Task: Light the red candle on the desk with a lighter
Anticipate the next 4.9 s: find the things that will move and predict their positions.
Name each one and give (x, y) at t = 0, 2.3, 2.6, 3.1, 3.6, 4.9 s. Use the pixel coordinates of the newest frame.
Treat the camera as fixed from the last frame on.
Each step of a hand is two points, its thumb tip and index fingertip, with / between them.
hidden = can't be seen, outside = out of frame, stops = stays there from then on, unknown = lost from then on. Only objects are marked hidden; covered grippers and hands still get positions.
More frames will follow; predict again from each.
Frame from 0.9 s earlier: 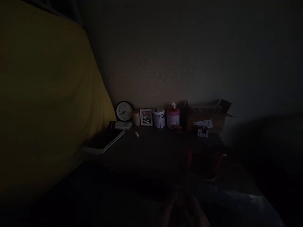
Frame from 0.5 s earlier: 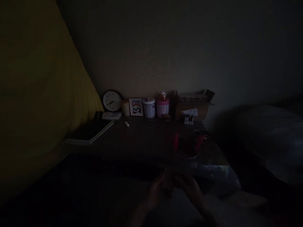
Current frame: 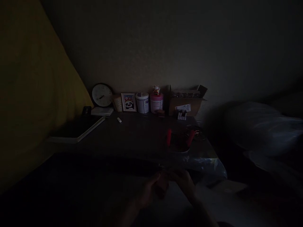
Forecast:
small brown matchbox: (161, 185) (161, 189) (161, 185) (161, 185) (160, 185) (156, 177)
left hand: (158, 172)/(167, 177) (163, 178)/(167, 184) (163, 176)/(166, 174) (163, 176)/(166, 176) (161, 173)/(167, 176) (154, 169)/(157, 163)
right hand: (169, 170)/(167, 173) (169, 182)/(164, 182) (173, 179)/(166, 177) (171, 182)/(166, 183) (168, 174)/(167, 176) (162, 182)/(161, 165)

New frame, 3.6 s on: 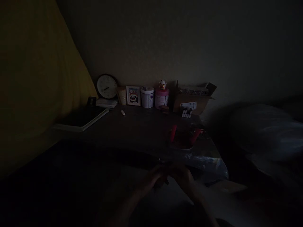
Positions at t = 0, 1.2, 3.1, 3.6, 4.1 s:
small brown matchbox: (161, 178) (158, 171) hidden hidden hidden
left hand: (163, 168)/(168, 171) (157, 163)/(160, 158) (164, 165)/(165, 160) (161, 163)/(163, 158) (164, 166)/(165, 160)
right hand: (170, 169)/(168, 171) (164, 176)/(163, 160) unknown

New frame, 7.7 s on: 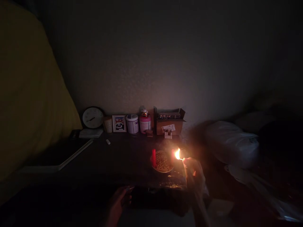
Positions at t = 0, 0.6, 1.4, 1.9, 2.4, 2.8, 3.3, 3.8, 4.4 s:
wooden matchstick: (181, 159) (181, 153) (177, 150) (176, 150) (176, 150) (176, 150) (179, 149) (188, 151) (198, 155)
left hand: (127, 189)/(127, 187) (120, 191)/(124, 191) (125, 197)/(123, 192) (121, 194)/(122, 192) (125, 191)/(127, 189) (123, 193)/(124, 190) (122, 192)/(125, 190) (127, 192)/(127, 190) (123, 191)/(127, 190)
right hand: (186, 162)/(184, 162) (184, 156)/(184, 156) (180, 151)/(180, 153) (179, 151)/(179, 153) (179, 151)/(179, 153) (179, 151)/(179, 152) (183, 150)/(182, 151) unknown

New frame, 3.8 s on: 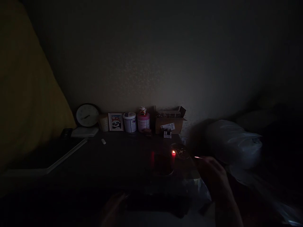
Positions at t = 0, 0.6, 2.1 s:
wooden matchstick: (190, 154) (201, 157) hidden
left hand: (121, 202)/(121, 198) (118, 198)/(122, 196) (128, 198)/(129, 197)

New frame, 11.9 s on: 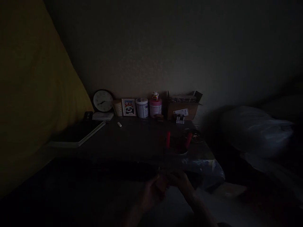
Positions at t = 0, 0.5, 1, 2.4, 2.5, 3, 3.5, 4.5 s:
small brown matchbox: (162, 183) (161, 183) (161, 182) (160, 189) (160, 191) (160, 192) (161, 194) (160, 183)
left hand: (159, 174)/(166, 177) (159, 174)/(166, 179) (158, 172)/(167, 177) (160, 176)/(166, 184) (160, 176)/(167, 187) (161, 179)/(168, 192) (163, 178)/(167, 194) (159, 172)/(163, 170)
right hand: (168, 173)/(164, 174) (167, 172)/(164, 174) (166, 172)/(164, 178) (167, 178)/(164, 182) (166, 180)/(163, 183) (169, 182)/(165, 183) (168, 184)/(163, 180) (167, 177)/(165, 179)

